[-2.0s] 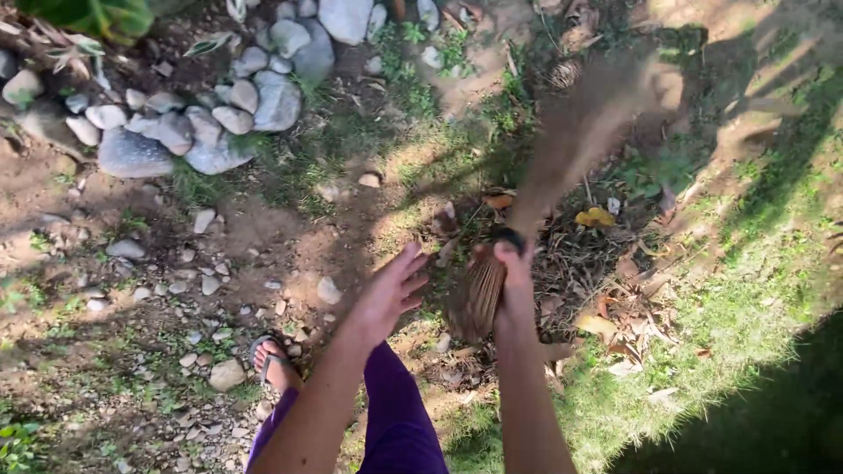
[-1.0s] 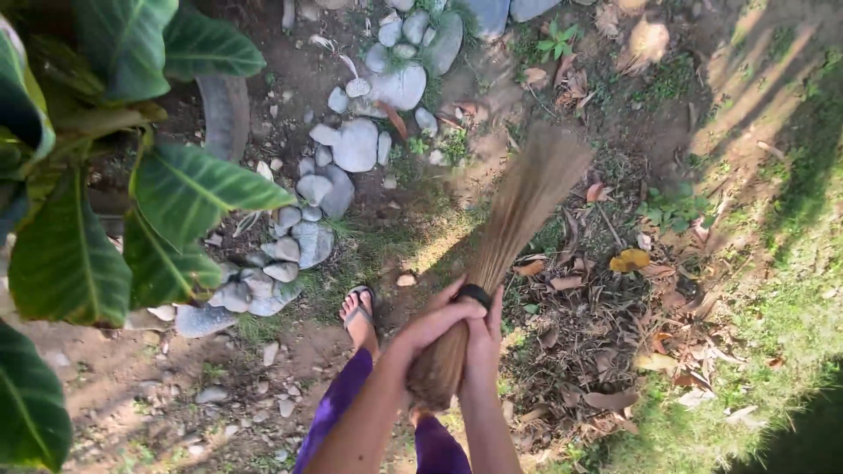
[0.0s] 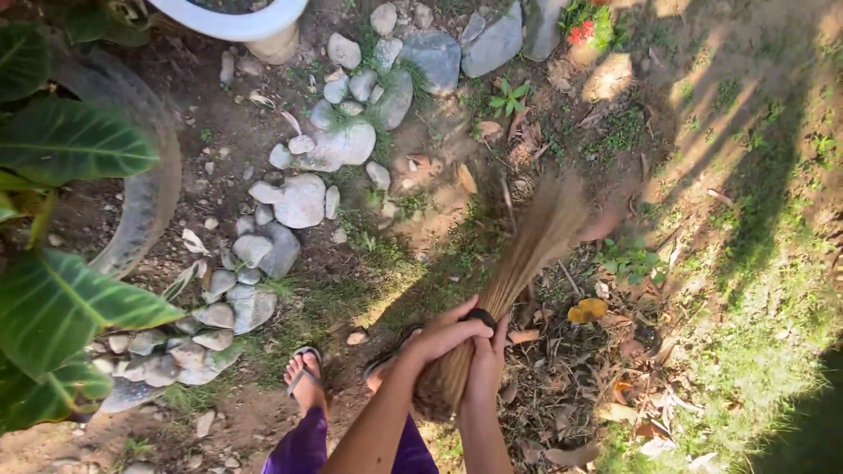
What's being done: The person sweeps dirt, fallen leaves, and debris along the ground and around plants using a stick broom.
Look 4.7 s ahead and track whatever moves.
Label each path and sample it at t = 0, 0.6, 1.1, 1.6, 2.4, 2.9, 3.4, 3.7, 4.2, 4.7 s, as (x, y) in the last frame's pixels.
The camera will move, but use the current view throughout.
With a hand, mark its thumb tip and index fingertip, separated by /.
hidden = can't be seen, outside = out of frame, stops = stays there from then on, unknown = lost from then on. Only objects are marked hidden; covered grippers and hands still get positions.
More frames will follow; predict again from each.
brown stick broom with black band: (504, 287) (553, 241) (631, 262) (584, 222) (515, 99) (525, 100) (548, 59) outside outside outside
left hand: (483, 330)/(463, 292) (520, 317)/(494, 273) (562, 316)/(548, 277) (526, 286)/(515, 250) (522, 193)/(483, 172) (525, 191)/(486, 168) (521, 159)/(484, 148) (500, 42)/(502, 81) outside outside
right hand: (479, 329)/(491, 314) (511, 315)/(527, 299) (547, 309)/(564, 307) (515, 281)/(528, 279) (505, 218)/(507, 211) (503, 214)/(505, 208) (514, 166)/(520, 166) (542, 89)/(526, 97) (495, 4)/(467, 2) outside

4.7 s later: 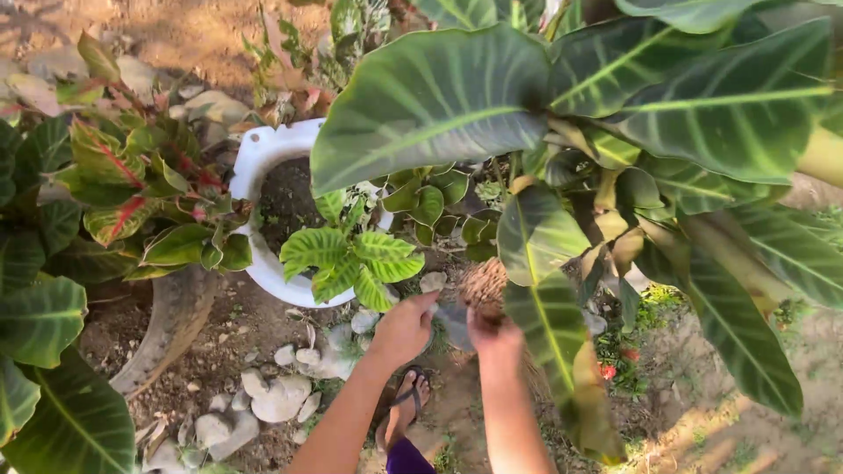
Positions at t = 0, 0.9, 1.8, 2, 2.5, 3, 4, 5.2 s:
brown stick broom with black band: (487, 290) (487, 198) (424, 204) (424, 204) (424, 204) (424, 204) (580, 449) outside
left hand: (428, 315)/(437, 295) (430, 211)/(447, 197) (412, 189)/(413, 169) (411, 194)/(413, 171) (437, 277)/(446, 244) (508, 362)/(521, 333) (484, 370)/(501, 337) outside
right hand: (507, 313)/(496, 303) (528, 277)/(521, 265) (434, 223)/(439, 207) (432, 220)/(435, 208) (469, 319)/(472, 315) (529, 398)/(558, 396) (506, 433)/(512, 413) outside

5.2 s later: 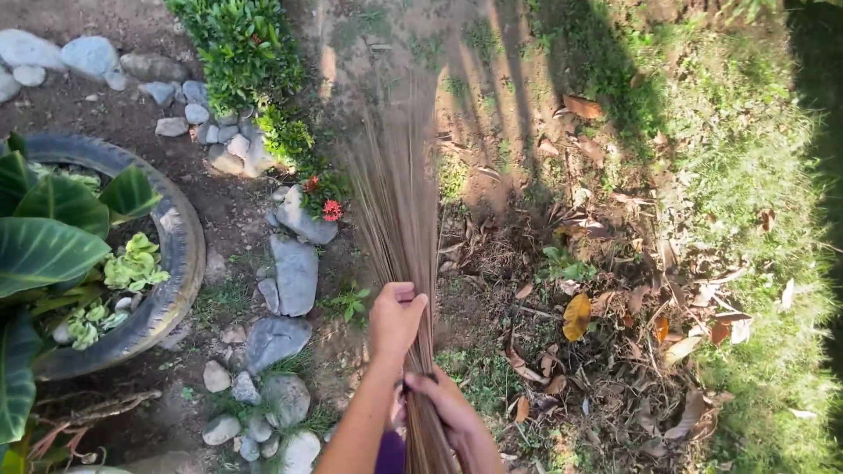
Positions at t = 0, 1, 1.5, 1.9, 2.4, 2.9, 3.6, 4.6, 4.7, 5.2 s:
brown stick broom with black band: (411, 303) (474, 278) (462, 205) (371, 150) outside outside outside outside outside outside
left hand: (418, 294)/(404, 293) (387, 323)/(394, 320) (411, 282)/(422, 288) (379, 240)/(396, 258) (437, 159)/(449, 178) (462, 136)/(469, 149) (429, 7)/(420, 18) (344, 17)/(358, 41) (337, 16)/(352, 40) (330, 10)/(347, 38)
right hand: (407, 376)/(402, 371) (461, 296)/(448, 310) (458, 249)/(448, 260) (419, 222)/(404, 235) (478, 156)/(472, 173) (498, 89)/(475, 128) outside/(465, 50) (379, 5)/(378, 38) (385, 17)/(381, 52) outside/(363, 21)

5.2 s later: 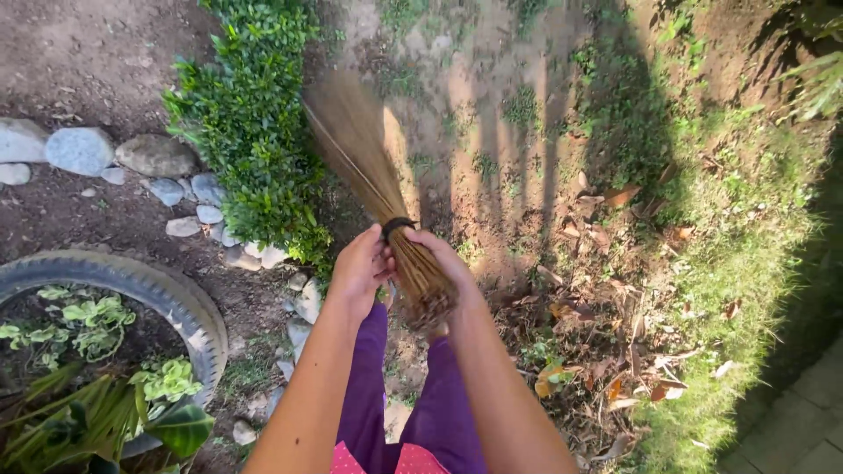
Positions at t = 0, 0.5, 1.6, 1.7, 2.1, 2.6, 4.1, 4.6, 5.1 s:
brown stick broom with black band: (385, 204) (410, 116) outside outside outside outside outside outside outside
left hand: (375, 230)/(387, 232) (408, 139)/(412, 145) outside outside outside outside outside outside outside
right hand: (417, 227)/(408, 232) (430, 151)/(420, 154) outside outside outside outside outside outside outside

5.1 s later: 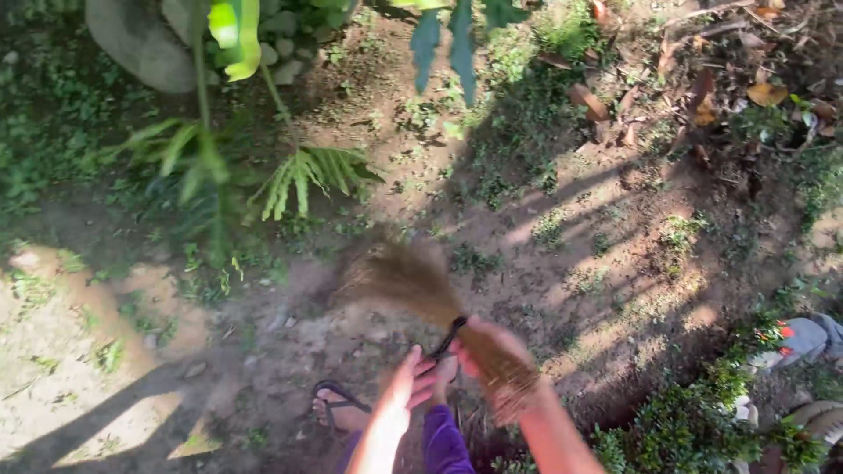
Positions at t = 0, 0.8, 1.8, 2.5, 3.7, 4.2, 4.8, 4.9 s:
brown stick broom with black band: (445, 316) (487, 227) (424, 261) (611, 199) (679, 165) (696, 156) (728, 201) (720, 227)
left hand: (415, 349)/(427, 355) (475, 273)/(478, 278) (460, 270)/(451, 271) (633, 218)/(614, 228) (681, 155)/(674, 170) (683, 151)/(669, 165) (702, 201)/(679, 212) (709, 213)/(686, 232)
right hand: (469, 319)/(458, 329) (474, 274)/(480, 255) (451, 289)/(444, 277) (622, 228)/(617, 216) (681, 159)/(660, 169) (732, 128)/(701, 131) (745, 197)/(730, 201) (736, 210)/(724, 213)

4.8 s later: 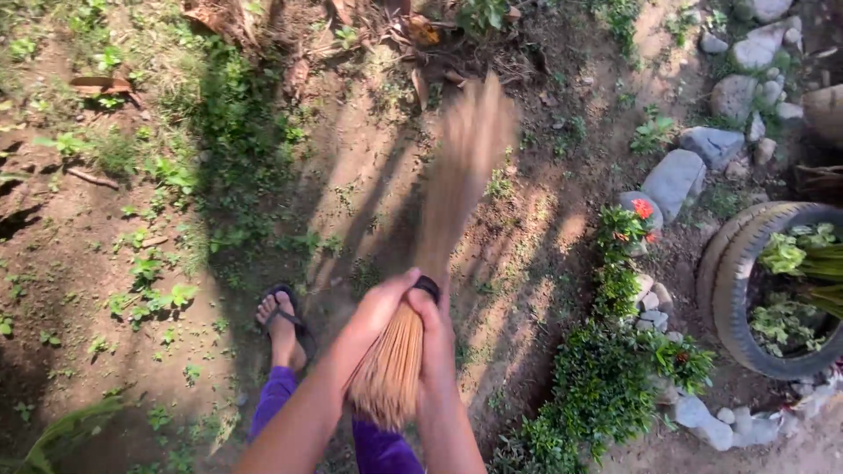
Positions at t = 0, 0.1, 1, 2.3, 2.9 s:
brown stick broom with black band: (432, 257) (447, 285) (488, 188) (450, 10) (538, 97)
left hand: (409, 272)/(410, 276) (431, 268)/(433, 289) (523, 254)/(504, 250) (507, 65)/(486, 76) (557, 129)/(549, 141)
right hand: (416, 293)/(429, 264) (432, 287)/(443, 265) (517, 262)/(518, 229) (519, 65)/(496, 47) (571, 125)/(553, 110)

